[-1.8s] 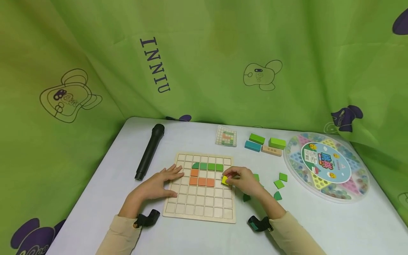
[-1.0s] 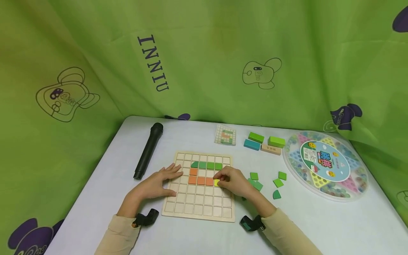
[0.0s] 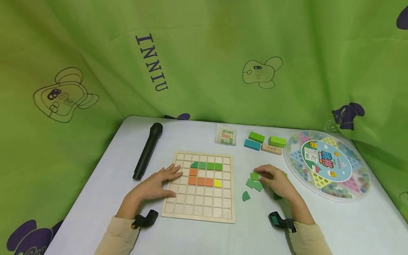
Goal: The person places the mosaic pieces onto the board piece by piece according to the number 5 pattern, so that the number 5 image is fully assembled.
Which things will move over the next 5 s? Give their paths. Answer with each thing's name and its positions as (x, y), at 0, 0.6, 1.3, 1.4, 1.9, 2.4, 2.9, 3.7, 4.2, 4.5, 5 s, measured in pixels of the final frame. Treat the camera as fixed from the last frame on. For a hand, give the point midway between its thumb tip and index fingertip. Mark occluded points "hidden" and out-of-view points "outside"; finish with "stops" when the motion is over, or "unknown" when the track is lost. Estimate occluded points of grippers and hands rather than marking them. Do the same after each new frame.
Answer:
green square tile: (254, 176) (254, 175) (221, 190) (218, 191) stops
mint green square tile: (258, 186) (258, 186) (258, 186) (258, 186) (258, 186) (258, 186) (258, 186) (246, 189) (221, 199) (218, 201) (217, 201)
right hand: (257, 175) (255, 176) (222, 191) (220, 192) (218, 193) (239, 187) (259, 188) (248, 191) (222, 201) (217, 204) (217, 204)

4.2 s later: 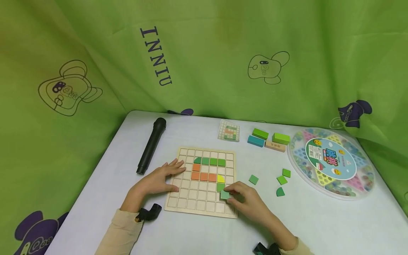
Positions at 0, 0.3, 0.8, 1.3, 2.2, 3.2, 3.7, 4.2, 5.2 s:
dark green quarter-circle tile: (280, 192) (280, 192) (280, 192) (280, 192) (280, 192) (271, 193) (246, 189) (224, 203) (219, 207)
right hand: (225, 197) (221, 199) (220, 199) (225, 196) (277, 192) (270, 192) (246, 190) (224, 205) (226, 201)

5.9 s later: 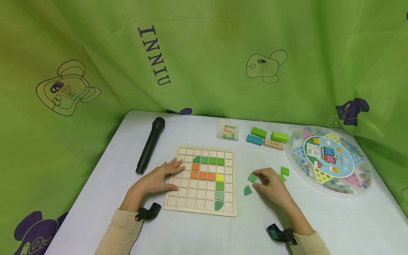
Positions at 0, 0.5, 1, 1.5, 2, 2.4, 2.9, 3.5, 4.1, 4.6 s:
mint green square tile: (252, 178) (247, 179) (218, 200) (210, 204) stops
green square tile: (282, 177) (282, 177) (282, 177) (282, 177) (282, 177) (282, 177) (282, 177) (281, 178) (278, 178) (236, 190)
right hand: (254, 180) (248, 181) (219, 203) (209, 208) (209, 208) (213, 206) (259, 185) (283, 180) (278, 179) (237, 192)

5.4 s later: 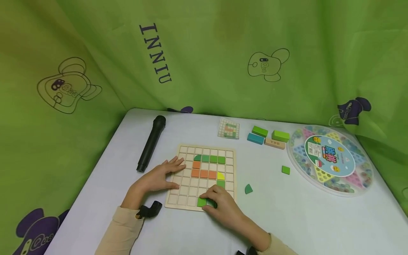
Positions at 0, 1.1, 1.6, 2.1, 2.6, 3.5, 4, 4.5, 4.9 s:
dark green quarter-circle tile: (249, 189) (249, 189) (248, 189) (224, 192) (193, 201) stops
right hand: (200, 204) (246, 190) (247, 191) (223, 194) (192, 203) (192, 202) (237, 181) (286, 169) (289, 171)

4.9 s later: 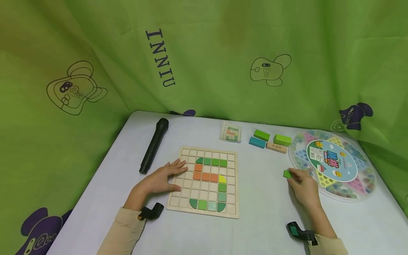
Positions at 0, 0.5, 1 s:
green square tile: (288, 174) (266, 175) (223, 188)
right hand: (290, 175) (267, 176) (223, 190)

